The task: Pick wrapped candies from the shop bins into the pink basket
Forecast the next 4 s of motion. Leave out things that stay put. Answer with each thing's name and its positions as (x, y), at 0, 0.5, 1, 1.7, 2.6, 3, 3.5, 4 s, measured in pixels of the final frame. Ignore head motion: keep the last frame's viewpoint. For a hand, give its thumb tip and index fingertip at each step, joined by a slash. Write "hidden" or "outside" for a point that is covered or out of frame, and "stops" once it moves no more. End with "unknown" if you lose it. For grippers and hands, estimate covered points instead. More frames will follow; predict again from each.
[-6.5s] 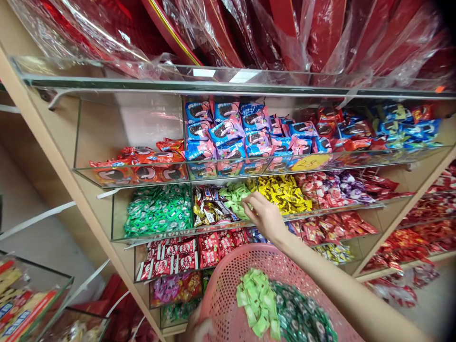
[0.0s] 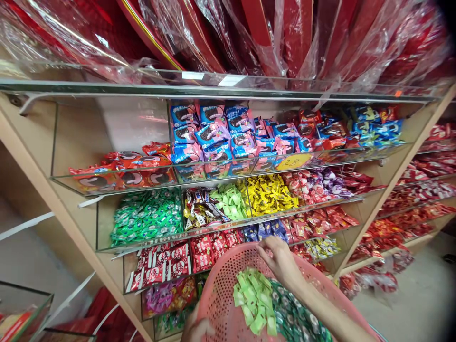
pink plastic basket: (274, 302) (275, 303) (276, 304) (279, 318) (275, 303) (275, 305) (277, 317) (278, 319)
right hand: (258, 246)/(260, 252) (229, 201)/(228, 202) (238, 204)/(241, 207) (257, 271)/(261, 277) (235, 212)/(236, 213) (236, 209)/(234, 209) (254, 257)/(263, 265) (260, 270)/(274, 278)

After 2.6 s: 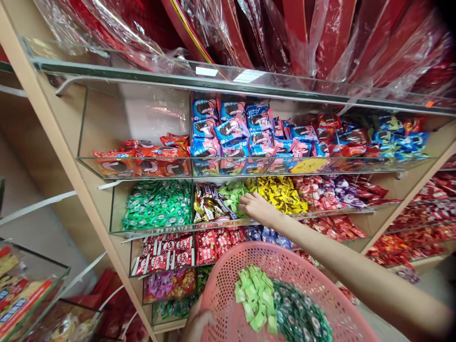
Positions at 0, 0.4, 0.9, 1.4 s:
pink plastic basket: (278, 302) (277, 304) (279, 315) (280, 318)
right hand: (243, 209)/(244, 211) (246, 206)/(244, 206) (258, 256)/(266, 264) (263, 269)/(276, 279)

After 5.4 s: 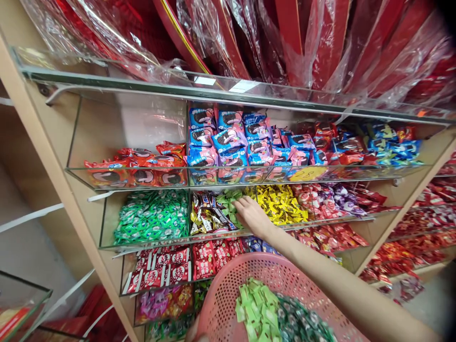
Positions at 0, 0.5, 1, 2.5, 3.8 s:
right hand: (238, 212)/(234, 208) (236, 208)/(228, 200) (269, 261)/(261, 249) (273, 301)/(267, 301) (253, 226)/(257, 236)

